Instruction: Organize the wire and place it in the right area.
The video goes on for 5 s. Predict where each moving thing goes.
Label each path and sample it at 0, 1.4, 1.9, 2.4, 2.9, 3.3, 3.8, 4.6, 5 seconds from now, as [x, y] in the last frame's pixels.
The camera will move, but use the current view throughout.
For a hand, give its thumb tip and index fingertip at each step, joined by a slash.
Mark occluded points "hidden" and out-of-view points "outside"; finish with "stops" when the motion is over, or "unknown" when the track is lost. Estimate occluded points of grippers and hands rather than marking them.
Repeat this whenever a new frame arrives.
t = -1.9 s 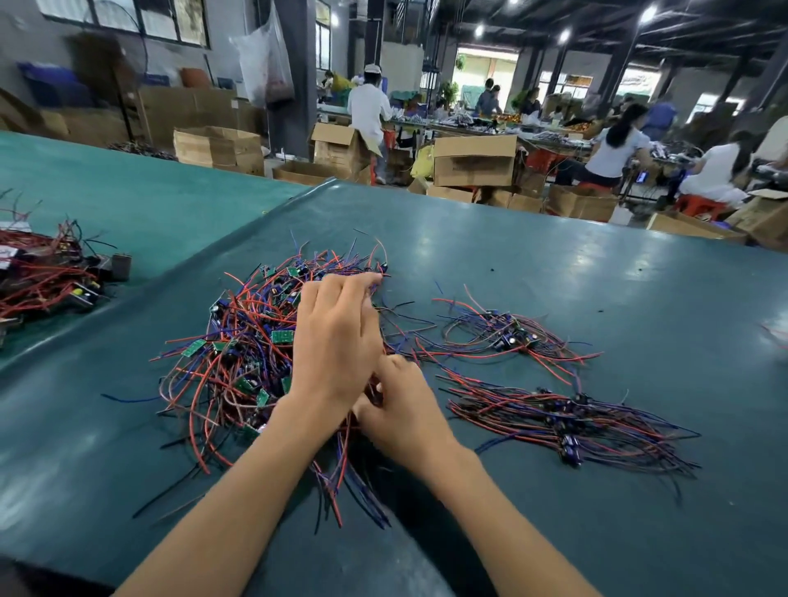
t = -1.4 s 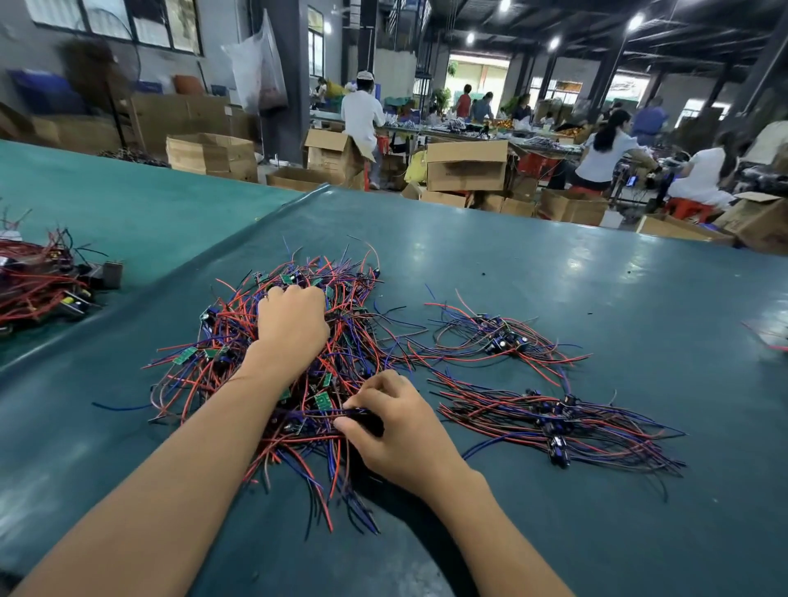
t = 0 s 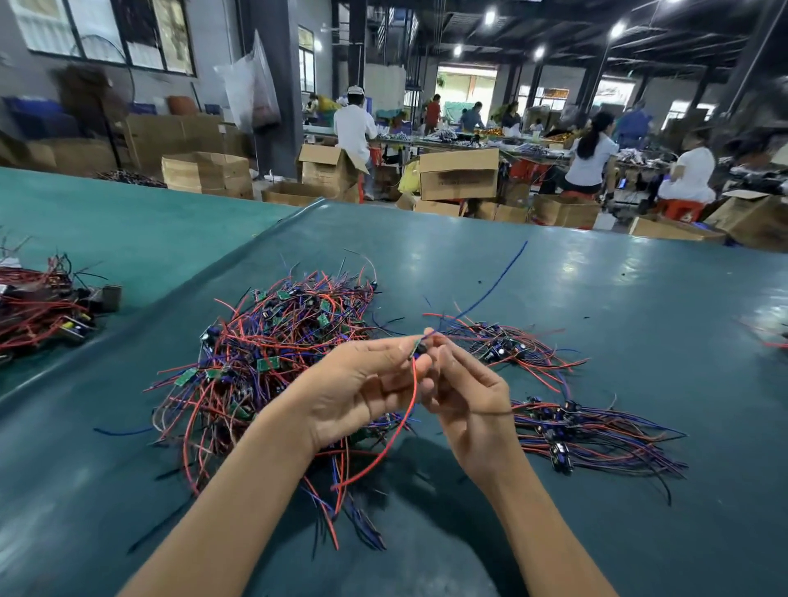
small circuit board with red, blue and black wires: [420, 348] [424, 391] [433, 392] [440, 403] [437, 408] [442, 408] [422, 388] [425, 397] [423, 400]
left hand: [414, 351]/[434, 349] [441, 388]/[450, 409] [445, 395]/[453, 411] [451, 417]/[435, 429] [450, 416]/[436, 432] [453, 421]/[438, 437] [425, 378]/[436, 387] [434, 391]/[432, 403] [432, 395]/[429, 406]
right hand: [434, 359]/[420, 341] [424, 380]/[414, 389] [426, 372]/[417, 380] [434, 358]/[424, 377] [453, 319]/[448, 331] [460, 306]/[454, 317] [430, 378]/[421, 406] [416, 418]/[427, 428] [416, 407]/[402, 428]

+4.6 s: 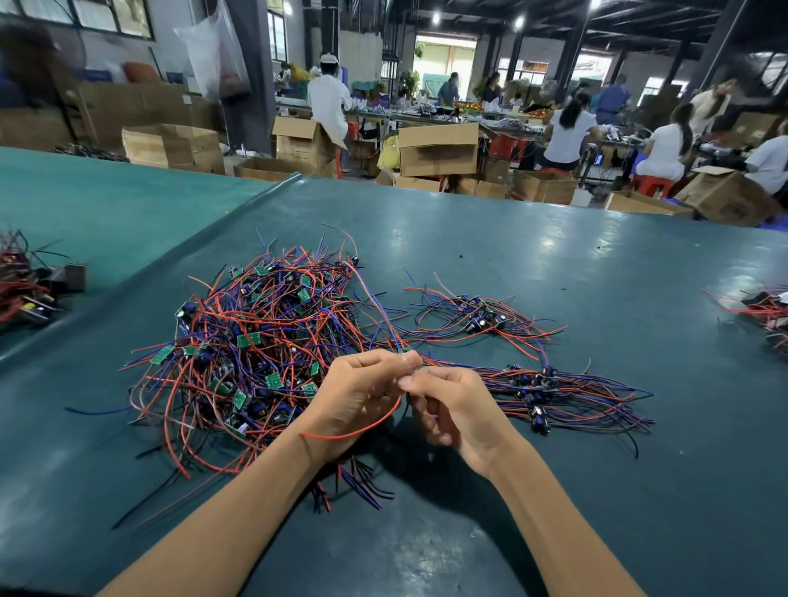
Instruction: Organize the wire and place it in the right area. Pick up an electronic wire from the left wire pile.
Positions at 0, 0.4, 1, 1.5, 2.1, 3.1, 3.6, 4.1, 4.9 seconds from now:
small circuit board with red, blue and black wires: [408, 366] [405, 369] [395, 347] [397, 349] [396, 337] [410, 343] [411, 347] [435, 333] [534, 375]
left hand: [416, 360]/[415, 372] [415, 363]/[412, 376] [404, 338]/[410, 353] [404, 337]/[409, 354] [394, 340]/[399, 346] [408, 347]/[420, 346] [406, 345]/[411, 354] [401, 346]/[412, 350] [403, 339]/[417, 349]
right hand: [399, 386]/[410, 395] [399, 375]/[385, 396] [418, 431]/[415, 463] [441, 463]/[440, 500] [412, 339]/[407, 348] [412, 357]/[409, 364] [415, 357]/[413, 376] [437, 341]/[433, 351] [534, 377]/[543, 375]

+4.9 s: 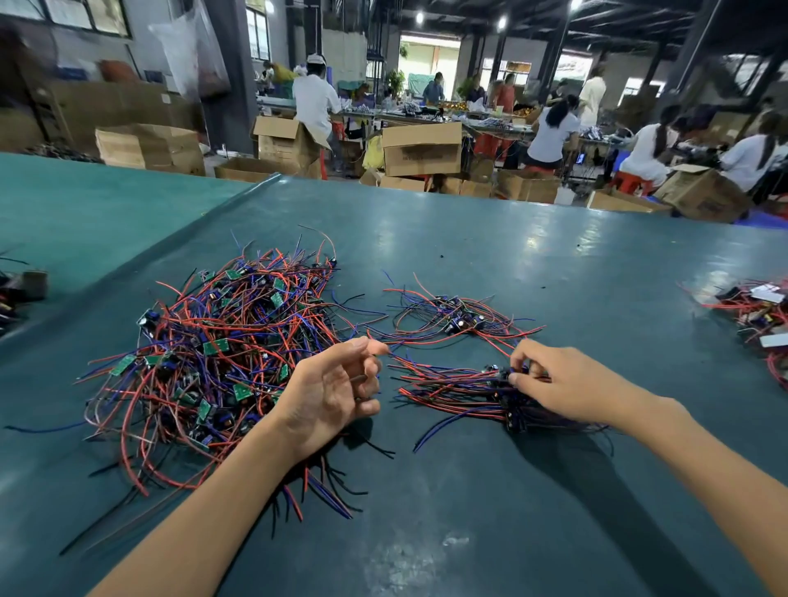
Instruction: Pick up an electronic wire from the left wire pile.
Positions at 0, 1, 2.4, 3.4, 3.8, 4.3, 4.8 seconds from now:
small circuit board with red, blue and black wires: hidden hidden [283, 253] [350, 302] [389, 278] [438, 264] [441, 302]
left hand: [372, 343]/[389, 353] [291, 354]/[278, 339] [298, 266]/[295, 228] [359, 331]/[362, 291] [404, 287]/[391, 273] [453, 267]/[437, 262] [398, 325]/[390, 304]
right hand: [511, 378]/[519, 376] [378, 416]/[365, 400] [391, 427]/[378, 422] [423, 388]/[410, 368] [420, 403]/[401, 390] [405, 410]/[390, 404] [404, 416]/[392, 407]

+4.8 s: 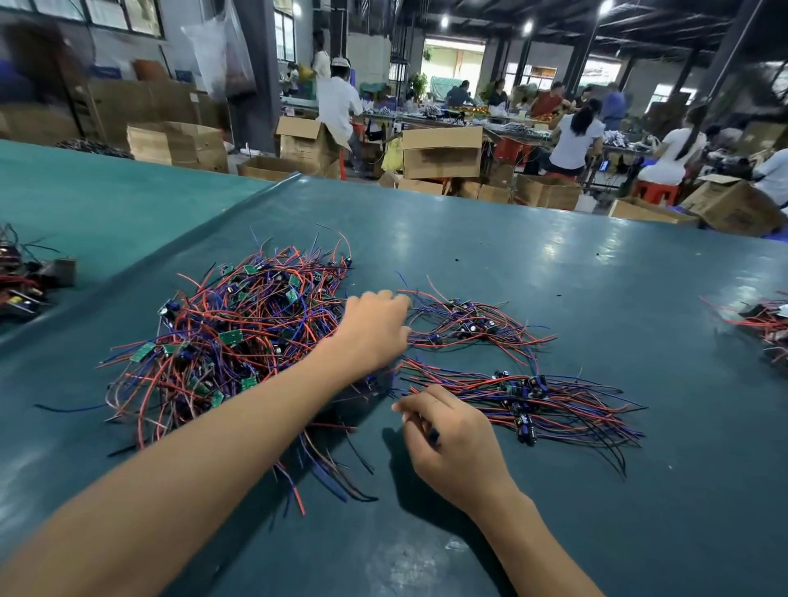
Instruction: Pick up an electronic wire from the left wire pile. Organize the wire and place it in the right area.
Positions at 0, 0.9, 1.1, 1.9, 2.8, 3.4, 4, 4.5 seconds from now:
small circuit board with red, blue and black wires: hidden hidden hidden hidden hidden [323, 283] [360, 272] [403, 368]
left hand: [409, 327]/[402, 305] [306, 393]/[291, 342] [293, 391]/[284, 355] [319, 375]/[307, 360] [318, 344]/[325, 294] [339, 301]/[331, 281] [379, 232]/[396, 277] [395, 372]/[420, 364]
right hand: [411, 417]/[399, 408] [413, 418]/[399, 410] [411, 420]/[398, 411] [410, 418]/[397, 415] [410, 418]/[397, 414] [411, 415]/[397, 412] [413, 414]/[398, 411] [441, 379]/[425, 375]

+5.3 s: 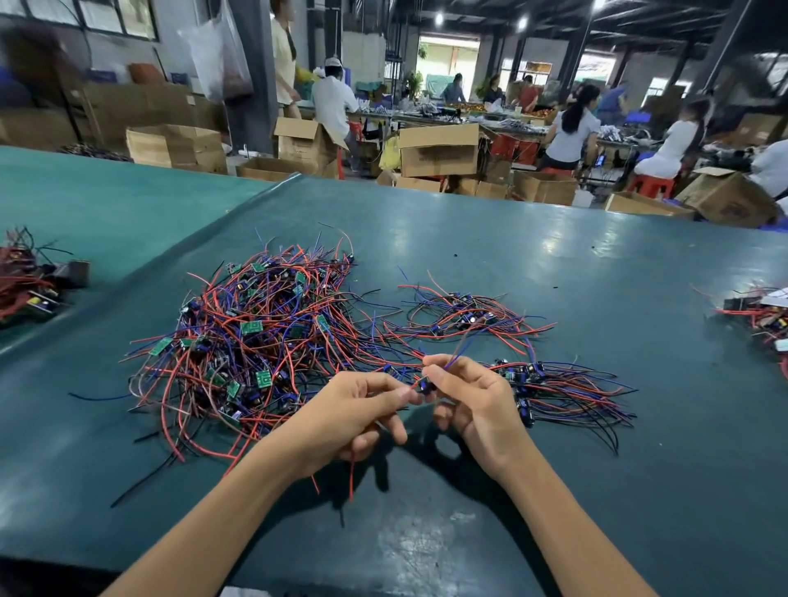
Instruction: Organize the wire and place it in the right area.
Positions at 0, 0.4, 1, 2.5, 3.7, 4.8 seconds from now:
small circuit board with red, blue and black wires: [424, 385] [432, 361] [459, 289] hidden hidden hidden
small circuit board with red, blue and black wires: hidden hidden hidden hidden [343, 338] [326, 266]
left hand: [411, 389]/[419, 403] [432, 365]/[425, 354] [467, 277]/[449, 273] [360, 367]/[348, 363] [351, 334]/[350, 331] [328, 254]/[345, 245]
right hand: [426, 374]/[424, 367] [440, 361]/[424, 357] [406, 398]/[400, 396] stops

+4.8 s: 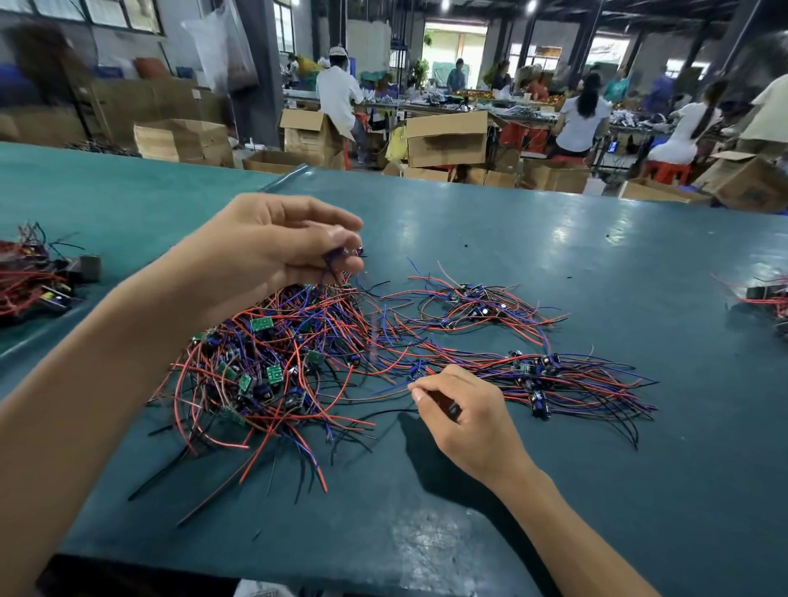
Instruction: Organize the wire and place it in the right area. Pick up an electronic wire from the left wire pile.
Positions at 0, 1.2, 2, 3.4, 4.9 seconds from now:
small circuit board with red, blue and black wires: [337, 257] [413, 350] [492, 271] stops
small circuit board with red, blue and black wires: [417, 368] [417, 368] [417, 368] [419, 319] [420, 354]
left hand: [339, 244]/[356, 235] [406, 326]/[407, 331] [414, 400]/[400, 398] [422, 325]/[418, 314] [424, 321]/[422, 343]
right hand: [420, 389]/[414, 386] [406, 361]/[397, 344] [516, 275]/[512, 279] [422, 315]/[404, 310] [425, 333]/[401, 351]

